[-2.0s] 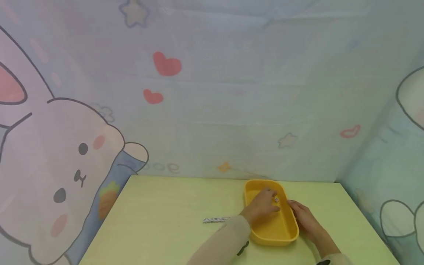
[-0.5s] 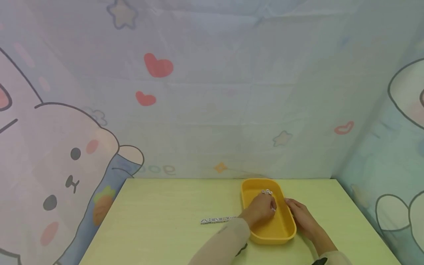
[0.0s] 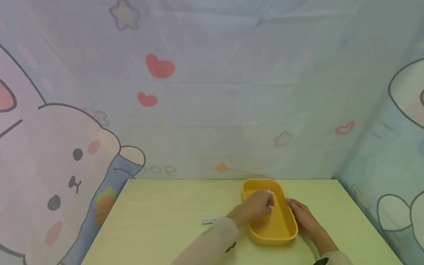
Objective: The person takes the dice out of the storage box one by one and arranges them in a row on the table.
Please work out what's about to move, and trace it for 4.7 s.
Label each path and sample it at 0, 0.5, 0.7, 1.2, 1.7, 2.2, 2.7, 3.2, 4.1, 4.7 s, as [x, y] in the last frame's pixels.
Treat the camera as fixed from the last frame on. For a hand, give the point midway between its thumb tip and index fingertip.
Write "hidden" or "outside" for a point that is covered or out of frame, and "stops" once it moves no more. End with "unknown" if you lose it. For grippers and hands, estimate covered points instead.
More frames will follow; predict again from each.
small white die: [271, 207] [262, 204] [256, 201] [233, 201] [209, 206] [200, 218] [200, 221] [200, 221] hidden hidden
left hand: [265, 203] [258, 201] [253, 198] [231, 197] [209, 203] [199, 215] [200, 217] [201, 218] [243, 187] [259, 187]

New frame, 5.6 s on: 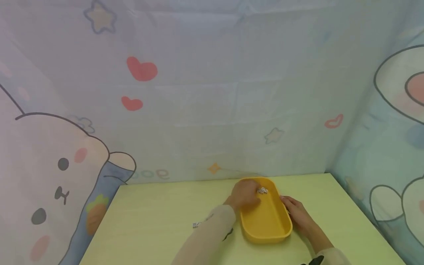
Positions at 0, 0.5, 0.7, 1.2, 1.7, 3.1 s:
small white die: [259, 191] [258, 197] [258, 198] [258, 198] [258, 197] [220, 199]
left hand: [253, 192] [252, 193] [252, 194] [252, 194] [253, 193] [220, 197]

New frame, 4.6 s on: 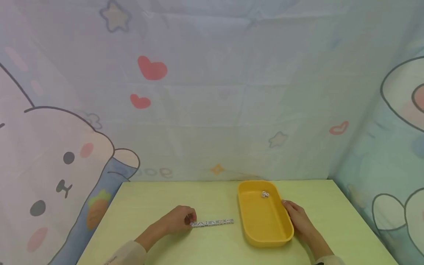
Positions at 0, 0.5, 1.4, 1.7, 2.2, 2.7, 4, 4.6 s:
left hand: [193, 218] [194, 220] [223, 203] [234, 195] [248, 190] [257, 189] [259, 197] [260, 198]

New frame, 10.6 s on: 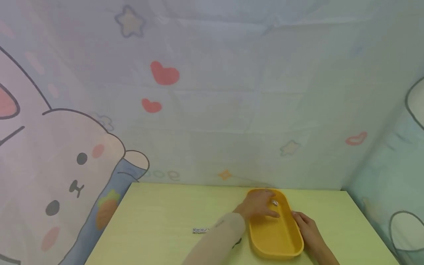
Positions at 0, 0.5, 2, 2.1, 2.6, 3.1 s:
small white die: [274, 202] hidden [271, 211] [271, 210] [265, 202] [211, 208]
left hand: [271, 201] [268, 205] [265, 206] [265, 205] [260, 198] [211, 203]

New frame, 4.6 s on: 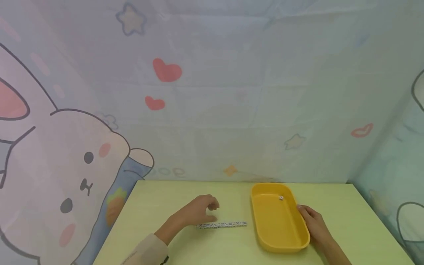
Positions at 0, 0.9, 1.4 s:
left hand: [216, 209] [273, 194] [274, 188]

